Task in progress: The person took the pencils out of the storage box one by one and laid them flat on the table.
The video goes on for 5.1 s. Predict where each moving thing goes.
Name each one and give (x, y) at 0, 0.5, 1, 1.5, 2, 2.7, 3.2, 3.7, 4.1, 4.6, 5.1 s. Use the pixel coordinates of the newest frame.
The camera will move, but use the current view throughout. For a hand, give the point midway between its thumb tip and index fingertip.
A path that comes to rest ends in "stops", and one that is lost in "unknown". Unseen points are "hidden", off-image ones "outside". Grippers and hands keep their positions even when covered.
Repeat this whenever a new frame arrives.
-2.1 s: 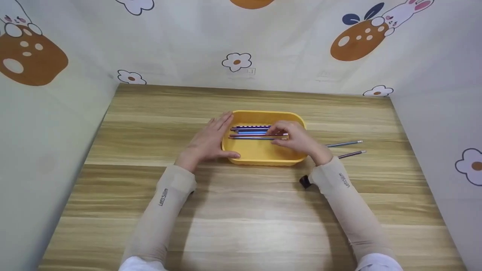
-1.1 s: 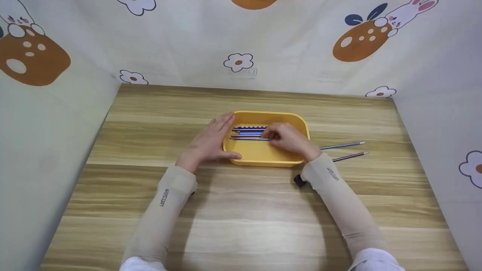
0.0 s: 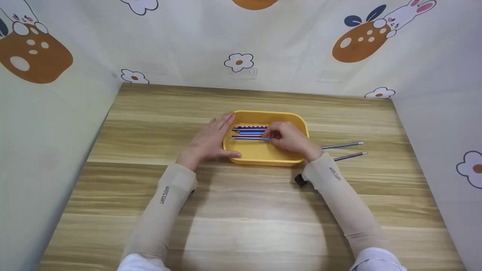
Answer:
teal blue pencil: (261, 139) (263, 130) (273, 124) (296, 123) (326, 127) (339, 131) (334, 136) stops
right hand: (265, 141) (270, 133) (280, 128) (302, 127) (327, 130) (344, 136) (338, 139) (337, 138) (341, 137) (338, 133) (328, 130)

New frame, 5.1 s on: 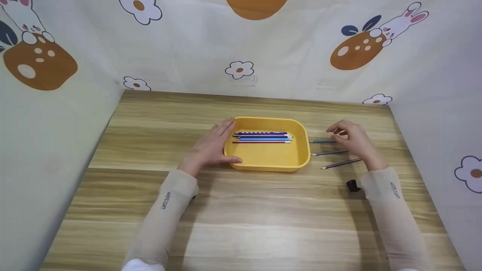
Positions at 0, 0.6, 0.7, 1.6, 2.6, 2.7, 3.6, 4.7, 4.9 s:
right hand: (327, 136) (314, 134) (312, 134) (296, 137) (279, 140) (276, 141) (266, 145) stops

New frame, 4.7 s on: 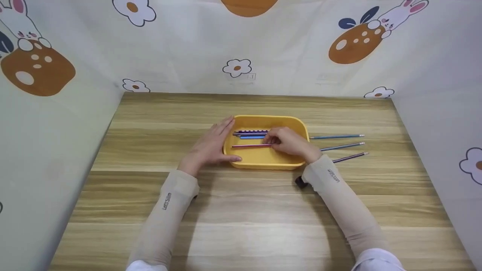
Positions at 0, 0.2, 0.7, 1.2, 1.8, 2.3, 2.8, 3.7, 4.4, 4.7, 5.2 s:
red pencil: (261, 145) (261, 145) (263, 141) (263, 137) (274, 132) (295, 130) (316, 130) (330, 128) stops
right hand: (264, 146) (264, 146) (267, 143) (270, 140) (282, 136) (304, 136) (324, 136) (339, 132) (336, 130) stops

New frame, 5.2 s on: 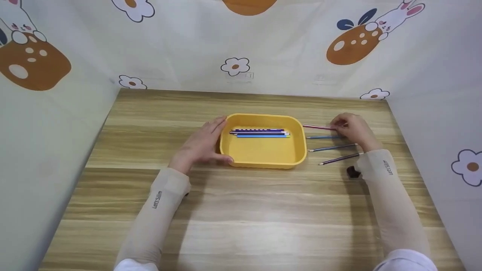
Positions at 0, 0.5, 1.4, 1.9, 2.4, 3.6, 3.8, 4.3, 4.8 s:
right hand: (330, 128) (327, 127) (314, 130) (301, 132) (289, 134) (261, 139) stops

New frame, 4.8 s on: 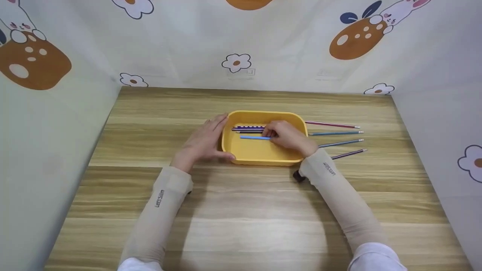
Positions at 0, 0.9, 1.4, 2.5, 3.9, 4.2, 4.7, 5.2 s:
light blue pen: (264, 139) (263, 139) (262, 138) (271, 131) (288, 129) (292, 129) (298, 129) (304, 130)
right hand: (263, 140) (262, 141) (262, 140) (271, 133) (289, 132) (293, 132) (299, 132) (306, 132)

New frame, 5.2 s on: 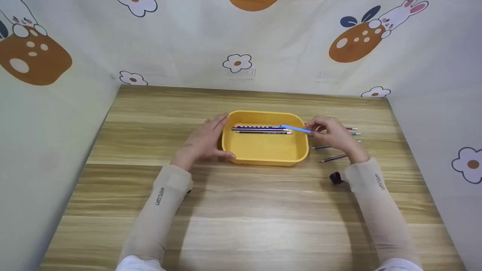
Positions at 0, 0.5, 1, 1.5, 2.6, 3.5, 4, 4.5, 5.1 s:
light blue pen: (304, 130) (310, 130) (317, 129) (322, 124) (324, 115) stops
right hand: (305, 133) (311, 133) (318, 131) (323, 126) (326, 118) (325, 119) (326, 117) (322, 117) (315, 121)

